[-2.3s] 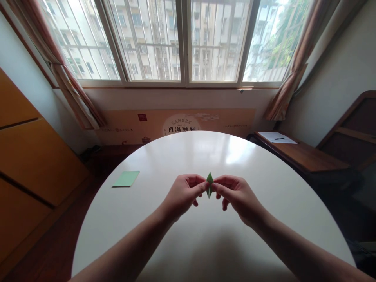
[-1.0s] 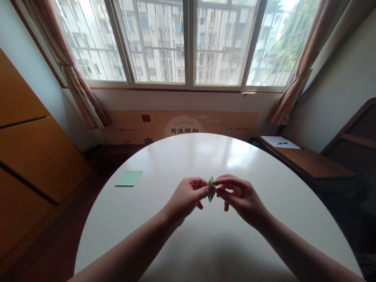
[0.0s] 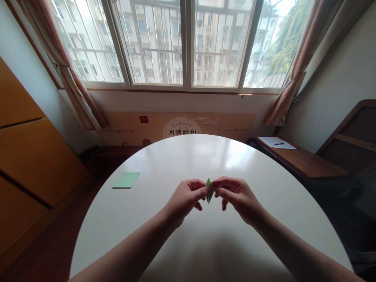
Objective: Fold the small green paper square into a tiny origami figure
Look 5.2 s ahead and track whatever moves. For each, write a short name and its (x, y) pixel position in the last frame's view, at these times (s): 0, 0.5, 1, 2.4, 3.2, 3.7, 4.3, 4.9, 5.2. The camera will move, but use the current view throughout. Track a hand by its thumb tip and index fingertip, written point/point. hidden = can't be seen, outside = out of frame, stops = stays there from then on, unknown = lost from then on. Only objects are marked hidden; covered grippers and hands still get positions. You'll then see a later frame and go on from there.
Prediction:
left hand: (216, 188)/(211, 194) (216, 189)/(210, 195) (215, 187)/(215, 195) (211, 192)/(212, 193) (211, 191)/(210, 192) (205, 180)/(208, 190) (208, 193)/(212, 193) (208, 197)/(212, 197) (210, 198)/(213, 197)
right hand: (213, 189)/(209, 185) (212, 192)/(208, 188) (214, 189)/(210, 184) (213, 191)/(212, 180) (209, 192)/(208, 191) (210, 192)/(209, 192) (210, 191)/(209, 195) stops

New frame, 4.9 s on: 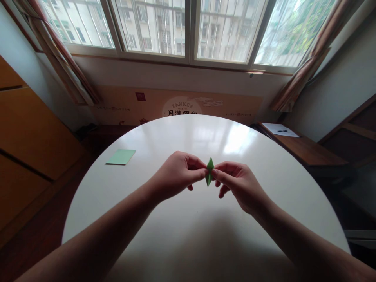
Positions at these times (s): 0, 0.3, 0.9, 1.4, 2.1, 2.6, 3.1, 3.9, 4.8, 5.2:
left hand: (208, 175)/(213, 176) (211, 177)/(214, 177) (212, 177)/(211, 181) (213, 178)/(212, 183) (212, 169)/(208, 174) (211, 170)/(209, 173) stops

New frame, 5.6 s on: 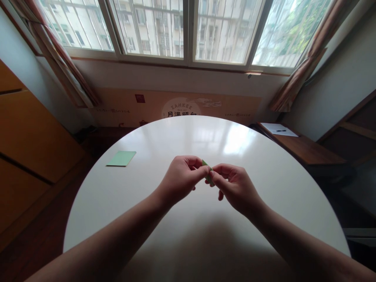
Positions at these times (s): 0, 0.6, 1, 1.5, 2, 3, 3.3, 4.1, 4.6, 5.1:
folded green origami paper: (208, 172) (205, 170) (207, 172) (210, 168) (212, 172) (211, 172) (211, 168) (211, 163) (215, 163) (212, 159)
left hand: (209, 170)/(210, 177) (205, 165)/(205, 173) (210, 166)/(209, 174) (209, 170)/(210, 174) (213, 171)/(212, 175) (212, 169)/(209, 175) (212, 171)/(209, 176) (212, 168)/(208, 175) (208, 166)/(215, 165) (213, 166)/(216, 162)
right hand: (206, 172)/(205, 180) (207, 176)/(201, 175) (211, 170)/(210, 175) (212, 170)/(213, 176) (212, 173)/(213, 178) (210, 172)/(212, 179) (211, 169)/(211, 177) (214, 165)/(212, 169) (215, 164)/(217, 169) (213, 165)/(211, 164)

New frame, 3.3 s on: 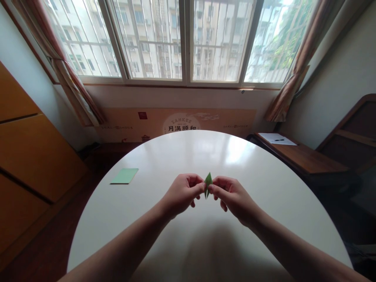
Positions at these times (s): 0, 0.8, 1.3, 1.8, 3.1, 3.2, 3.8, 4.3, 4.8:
folded green origami paper: (208, 185) (208, 180) (212, 179) (209, 176) (205, 182) (205, 182) (208, 180) (209, 182) (206, 184)
left hand: (209, 188)/(207, 192) (209, 184)/(206, 191) (205, 183)/(212, 181) (210, 183)/(213, 178) (211, 183)/(208, 188) (211, 182)/(208, 189) (211, 180)/(212, 184) (211, 183)/(214, 185) (209, 185)/(211, 185)
right hand: (208, 186)/(209, 193) (210, 182)/(209, 185) (211, 181)/(214, 185) (209, 182)/(208, 180) (209, 184)/(207, 184) (208, 184)/(207, 184) (210, 183)/(211, 182) (210, 183)/(212, 182) (210, 183)/(209, 183)

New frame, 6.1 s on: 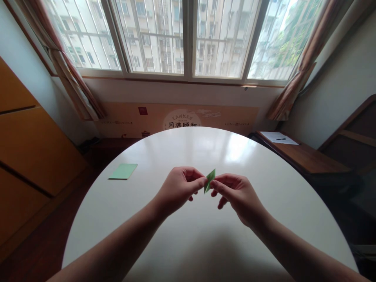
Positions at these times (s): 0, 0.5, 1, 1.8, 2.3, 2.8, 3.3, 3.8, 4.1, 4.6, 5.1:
left hand: (209, 182)/(207, 187) (210, 181)/(209, 186) (210, 181)/(209, 186) (213, 182)/(213, 183) (215, 185)/(215, 186) (212, 182)/(209, 182) (213, 180)/(212, 180) stops

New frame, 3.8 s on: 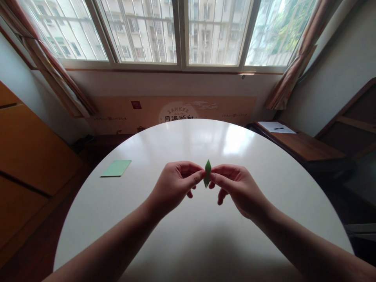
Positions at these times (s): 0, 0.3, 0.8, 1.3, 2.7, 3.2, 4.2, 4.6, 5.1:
left hand: (209, 176)/(208, 175) (208, 174)/(208, 174) (211, 177)/(209, 175) (209, 176)/(209, 176) (209, 180)/(209, 187) (207, 177)/(208, 179) (206, 176)/(207, 182) (207, 179)/(206, 185) (206, 176)/(204, 182)
right hand: (208, 176)/(202, 174) (208, 176)/(202, 173) (208, 179)/(204, 174) (208, 177)/(204, 176) (207, 176)/(207, 180) (206, 178)/(206, 182) (210, 172)/(204, 176) (207, 175)/(203, 178) (208, 175)/(205, 181)

